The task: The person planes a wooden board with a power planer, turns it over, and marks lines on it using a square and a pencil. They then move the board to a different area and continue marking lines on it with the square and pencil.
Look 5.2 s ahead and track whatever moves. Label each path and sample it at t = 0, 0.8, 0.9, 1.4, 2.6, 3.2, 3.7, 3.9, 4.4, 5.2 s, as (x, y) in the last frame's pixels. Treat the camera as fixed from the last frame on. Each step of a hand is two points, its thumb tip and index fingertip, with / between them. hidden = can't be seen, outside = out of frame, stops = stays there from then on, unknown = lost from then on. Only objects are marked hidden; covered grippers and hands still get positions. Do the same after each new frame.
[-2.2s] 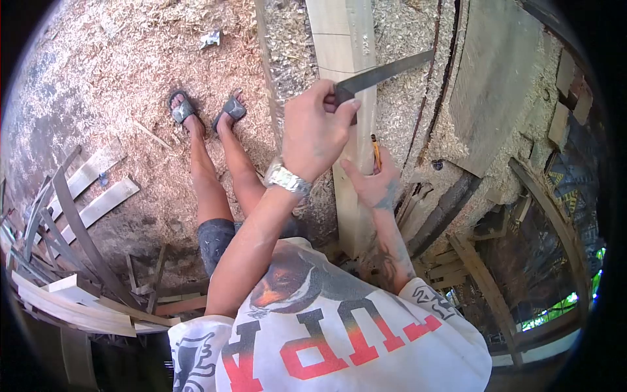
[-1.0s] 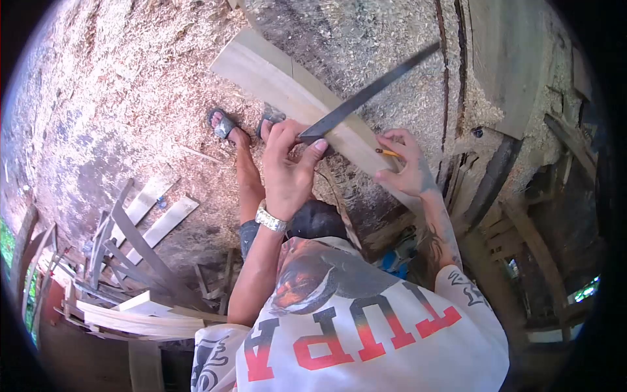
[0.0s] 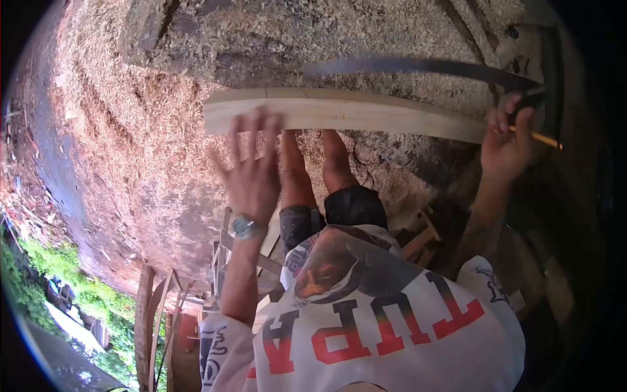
metal try square with black handle: (451, 69) (323, 129) (324, 130) (307, 138) (312, 137) (312, 140) (311, 139) (311, 140) (312, 137) (312, 151)
yellow pencil: (537, 136) (465, 78) (455, 72) (403, 48) (292, 63) (288, 80) (291, 82) (288, 94) (297, 76) (308, 128)
left hand: (260, 155)/(268, 117) (383, 97)/(377, 59) (381, 95)/(374, 57) (358, 89)/(359, 59) (383, 90)/(364, 70) (379, 95)/(359, 74) (379, 96)/(362, 74) (378, 99)/(359, 77) (380, 97)/(365, 73) (378, 98)/(361, 78)
right hand: (524, 112)/(514, 95) (377, 90)/(363, 86) (385, 86)/(371, 83) (401, 58)/(383, 59) (293, 84)/(291, 73) (294, 96)/(289, 79) (301, 98)/(298, 84) (297, 106)/(289, 89) (305, 94)/(302, 81) (310, 130)/(309, 120)

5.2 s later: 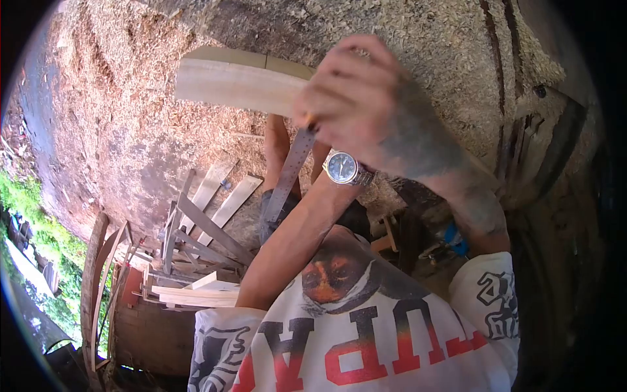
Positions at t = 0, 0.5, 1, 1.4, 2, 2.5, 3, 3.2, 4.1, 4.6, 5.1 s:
yellow pencil: (310, 122) (319, 102) (339, 68) (319, 100) (310, 112) (319, 98) (332, 73) (328, 68) (311, 107) (419, 61) (466, 212)
left hand: (401, 110)/(389, 80) (400, 109)/(386, 80) (399, 105)/(385, 78) (397, 102)/(383, 75) (397, 101)/(382, 75) (390, 99)/(377, 75) (395, 98)/(382, 74) (394, 98)/(382, 76) (399, 100)/(389, 78) (402, 101)/(397, 83) (483, 169)/(485, 149)
right hand: (311, 125)/(314, 113) (301, 117)/(306, 95) (318, 105)/(321, 94) (312, 114)/(311, 102) (309, 110)/(308, 99) (312, 99)/(308, 86) (310, 97)/(306, 84) (310, 80)/(311, 71) (305, 117)/(310, 103) (393, 68)/(388, 67) (466, 221)/(466, 202)

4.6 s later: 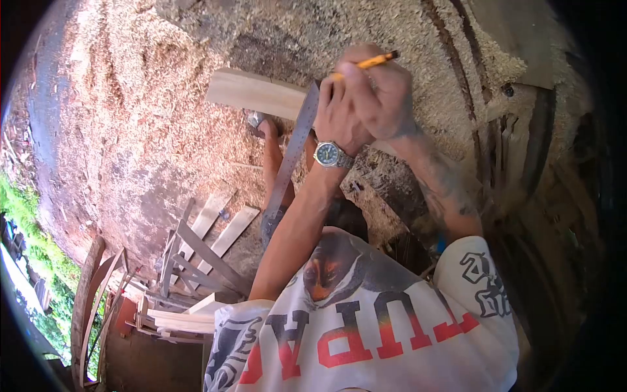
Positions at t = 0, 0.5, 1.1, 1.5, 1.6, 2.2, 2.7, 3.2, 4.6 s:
long pale curved wooden board: (333, 116) (333, 116) (333, 116) (333, 116) (338, 85) (343, 57) (271, 145) (172, 155) (137, 295)
yellow pencil: (365, 65) (441, 190) hidden hidden hidden hidden hidden hidden hidden
left hand: (370, 104)/(365, 91) (436, 138)/(433, 122) (400, 184)/(405, 171) (286, 183)/(284, 175) (294, 193)/(292, 185) (266, 256)/(267, 250) (281, 277)/(280, 275) (217, 269)/(219, 267) (139, 343)/(138, 340)
right hand: (349, 70)/(349, 72) (442, 197)/(439, 183) (431, 208)/(432, 206) (443, 190)/(459, 183) (436, 184)/(458, 170) (400, 166)/(412, 142) (253, 243)/(237, 222) (163, 250)/(149, 229) (110, 331)/(107, 325)

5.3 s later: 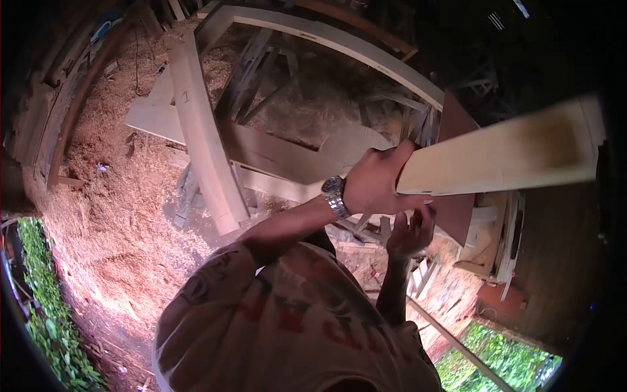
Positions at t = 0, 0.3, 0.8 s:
long pale curved wooden board: (475, 160) (436, 162) (342, 109)
left hand: (423, 200)/(413, 159) (431, 151)/(441, 137) (385, 123)/(394, 118)
right hand: (405, 215)/(419, 203) (484, 191)/(487, 182) (411, 182)/(418, 155)

